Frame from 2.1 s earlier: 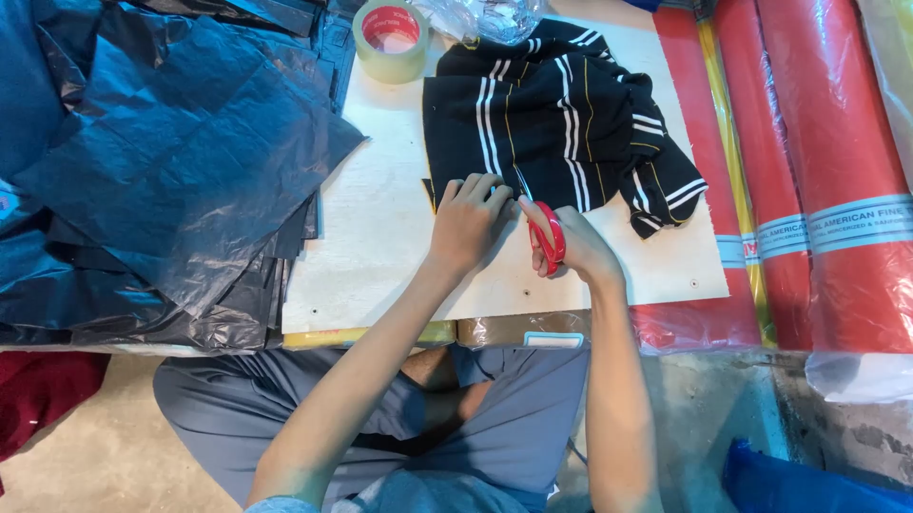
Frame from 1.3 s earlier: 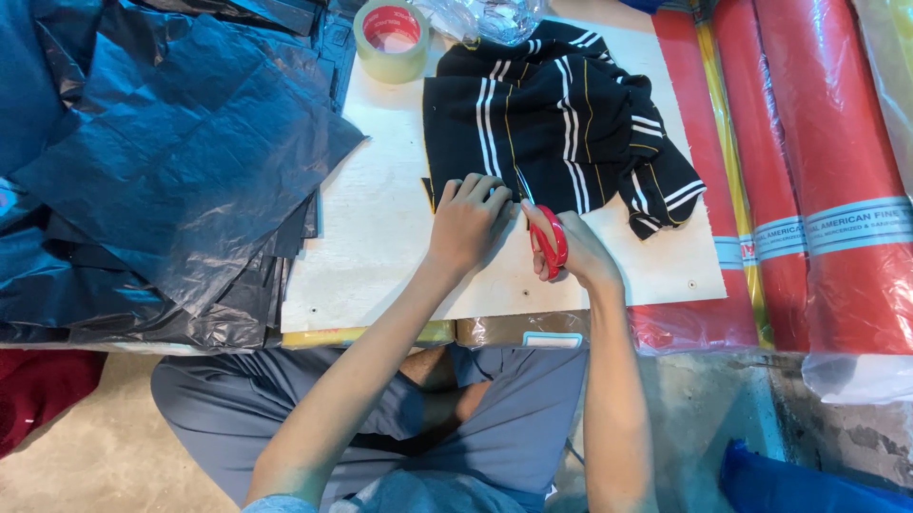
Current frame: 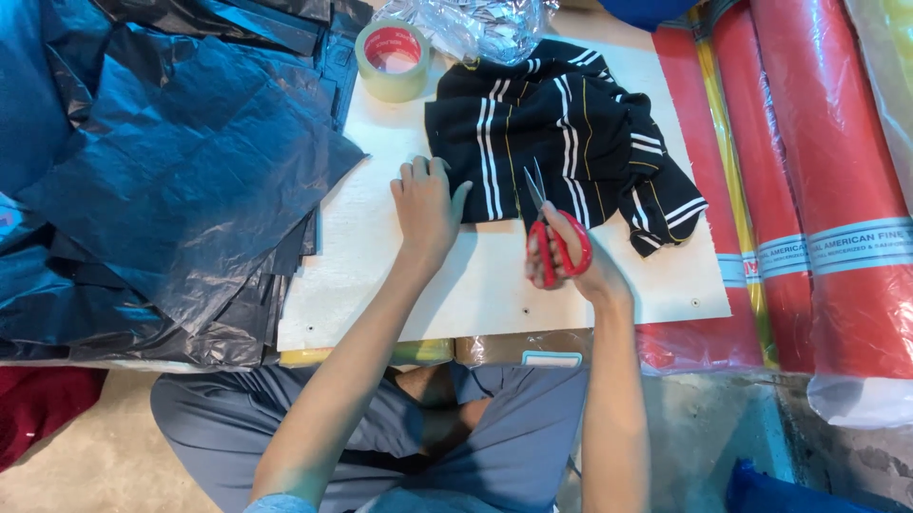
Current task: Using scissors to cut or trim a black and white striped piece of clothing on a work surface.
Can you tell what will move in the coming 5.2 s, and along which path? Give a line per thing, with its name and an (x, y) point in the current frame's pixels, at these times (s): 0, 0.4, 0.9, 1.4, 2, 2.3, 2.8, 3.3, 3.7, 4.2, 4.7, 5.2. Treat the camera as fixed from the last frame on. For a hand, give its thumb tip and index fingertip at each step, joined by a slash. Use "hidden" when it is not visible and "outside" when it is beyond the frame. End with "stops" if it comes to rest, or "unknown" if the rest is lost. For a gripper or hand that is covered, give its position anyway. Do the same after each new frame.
red-handled scissors: (548, 221) (535, 178) (542, 186) (544, 189) (536, 203) (531, 220) (517, 229) stops
left hand: (466, 184)/(446, 175) (459, 143)/(468, 113) (468, 169)/(483, 140) (491, 215)/(485, 188) (480, 205)/(480, 195) (482, 190)/(476, 186) (489, 191)/(487, 186) (493, 195)/(490, 188) (494, 201)/(491, 189) (494, 205)/(492, 192) stops
right hand: (539, 206)/(535, 242) (532, 168)/(509, 198) (542, 182)/(517, 209) (540, 186)/(520, 216) (551, 181)/(502, 221) (523, 221)/(511, 238) (517, 207)/(509, 249) (512, 190)/(504, 235) (516, 193)/(503, 238) (524, 197)/(510, 236) (514, 195)/(505, 242) (511, 202)/(501, 244)

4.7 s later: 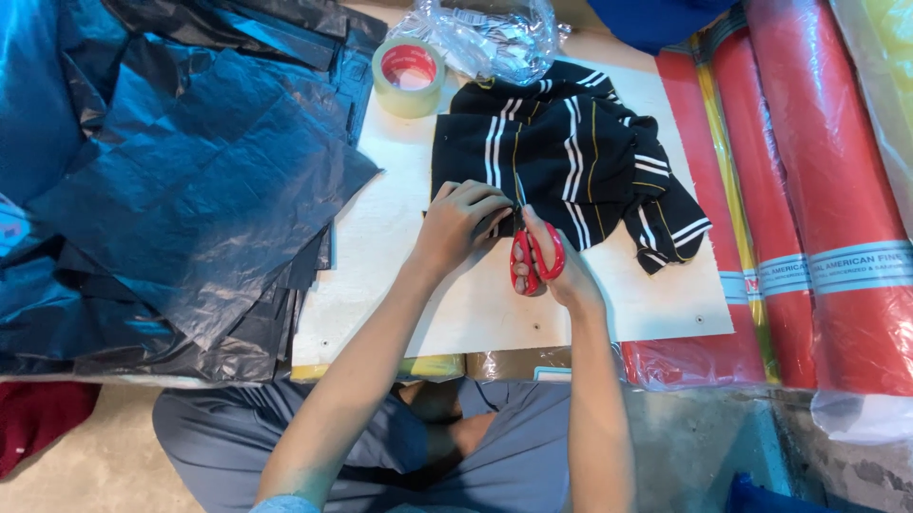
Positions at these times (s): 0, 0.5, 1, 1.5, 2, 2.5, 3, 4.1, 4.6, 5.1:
right hand: (526, 207)/(517, 252) (523, 213)/(512, 254) (519, 214)/(507, 257) (517, 210)/(502, 251) (514, 215)/(500, 252) (516, 209)/(504, 246) (513, 213)/(502, 247) stops

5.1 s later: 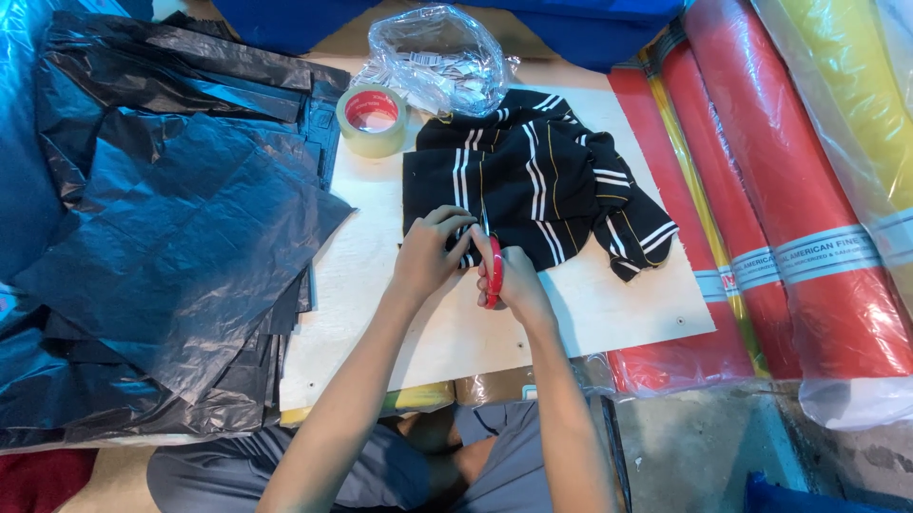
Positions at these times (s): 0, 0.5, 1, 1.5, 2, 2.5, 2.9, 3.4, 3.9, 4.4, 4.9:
red-handled scissors: (491, 247) (504, 249) stops
left hand: (468, 234)/(472, 224) (469, 219)/(455, 202) (444, 216)/(434, 210) (447, 195)/(407, 183) (479, 206)/(472, 175) (470, 212)/(475, 204) (467, 205)/(473, 199) (468, 209)/(475, 203) (466, 209)/(474, 203) stops
right hand: (476, 237)/(475, 271) (502, 224)/(501, 267) (502, 236)/(500, 277) (507, 239)/(499, 275) (517, 237)/(502, 268) (505, 239)/(501, 272) stops

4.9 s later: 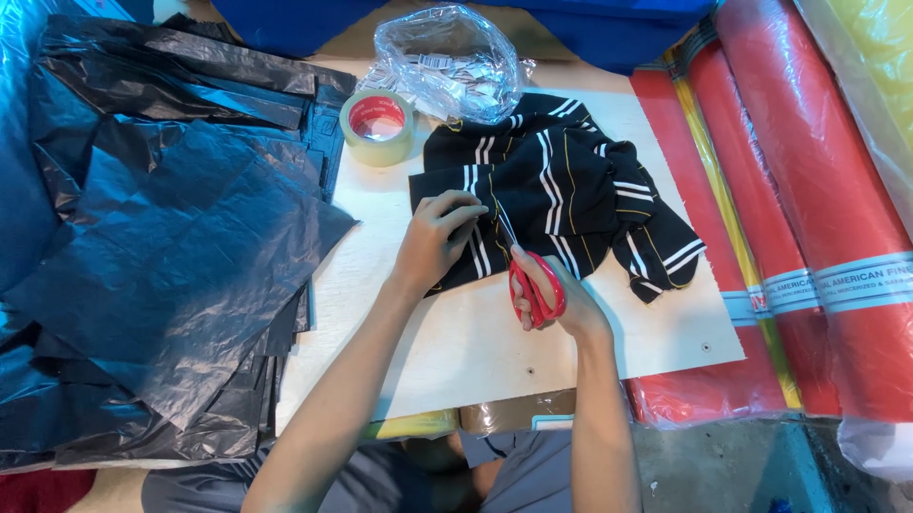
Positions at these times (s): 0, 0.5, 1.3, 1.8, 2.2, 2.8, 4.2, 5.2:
red-handled scissors: (522, 262) (513, 244) (514, 246) (515, 246) (516, 248) (513, 253) (520, 255) (521, 256)
right hand: (521, 252)/(518, 292) (508, 239)/(507, 277) (510, 244)/(507, 279) (507, 244)/(509, 281) (506, 243)/(509, 284) (504, 250)/(506, 287) (514, 251)/(514, 287) (509, 258)/(517, 289)

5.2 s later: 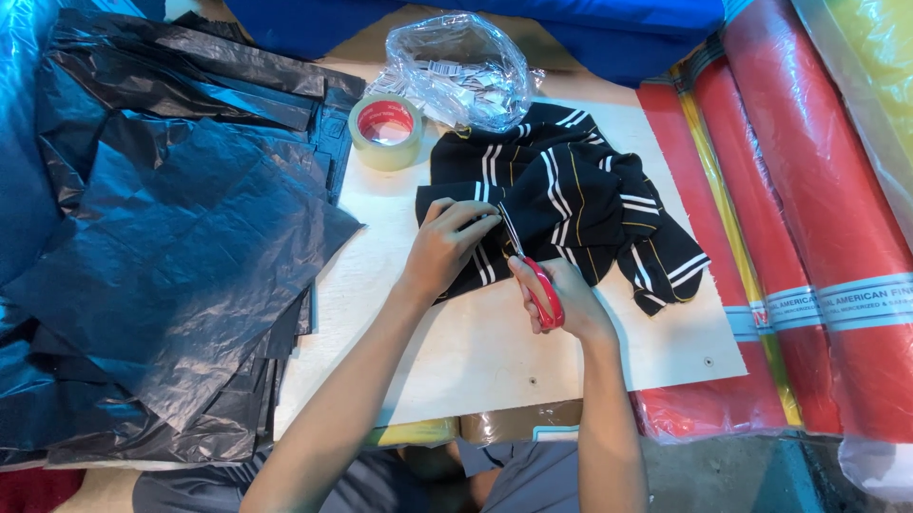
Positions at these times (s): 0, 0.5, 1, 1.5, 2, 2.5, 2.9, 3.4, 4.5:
red-handled scissors: (525, 264) (526, 262) (539, 261) (549, 230) (549, 224) (535, 221) (542, 222) (535, 235) (522, 264)
left hand: (484, 226)/(496, 220) (480, 227)/(493, 221) (482, 216)/(485, 203) (480, 237)/(498, 199) (470, 221)/(466, 198) (470, 232)/(443, 189) (480, 235)/(478, 225) (477, 254)/(475, 254) (477, 201)/(475, 200)
right hand: (513, 265)/(520, 296) (515, 266)/(527, 298) (540, 252)/(540, 297) (518, 232)/(532, 251) (532, 227)/(548, 248) (512, 224)/(524, 242) (514, 220)/(523, 239) (509, 234)/(521, 248) (530, 245)/(512, 292)

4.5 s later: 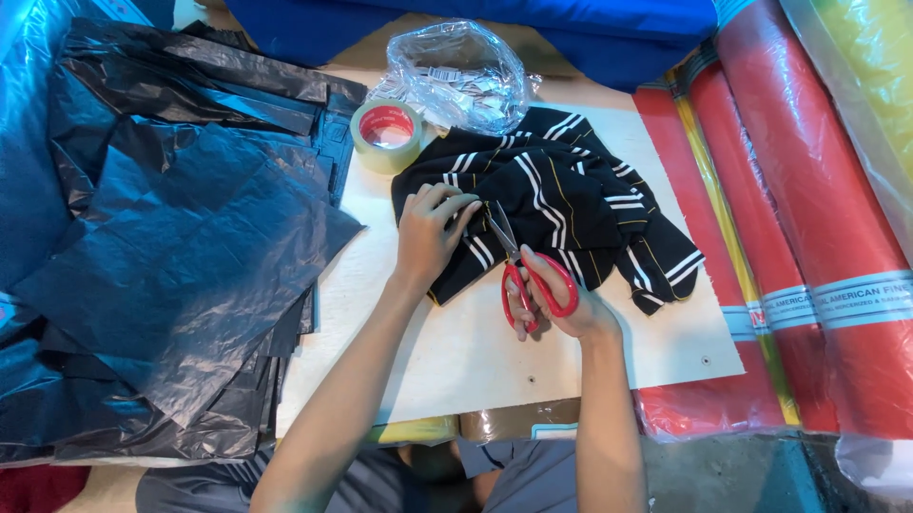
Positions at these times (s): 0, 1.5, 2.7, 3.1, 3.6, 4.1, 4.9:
red-handled scissors: (519, 265) (500, 242) (504, 243) (503, 244) (503, 247) (514, 254) (545, 221)
left hand: (474, 203)/(473, 202) (472, 207)/(476, 204) (472, 209)/(478, 205) (471, 211)/(478, 207) (473, 212)/(477, 210) (473, 216)/(475, 209) (472, 225)/(479, 211)
right hand: (527, 246)/(510, 292) (496, 242)/(492, 271) (506, 250)/(505, 274) (499, 250)/(502, 279) (496, 249)/(502, 283) (503, 246)/(504, 276) (528, 221)/(517, 246)

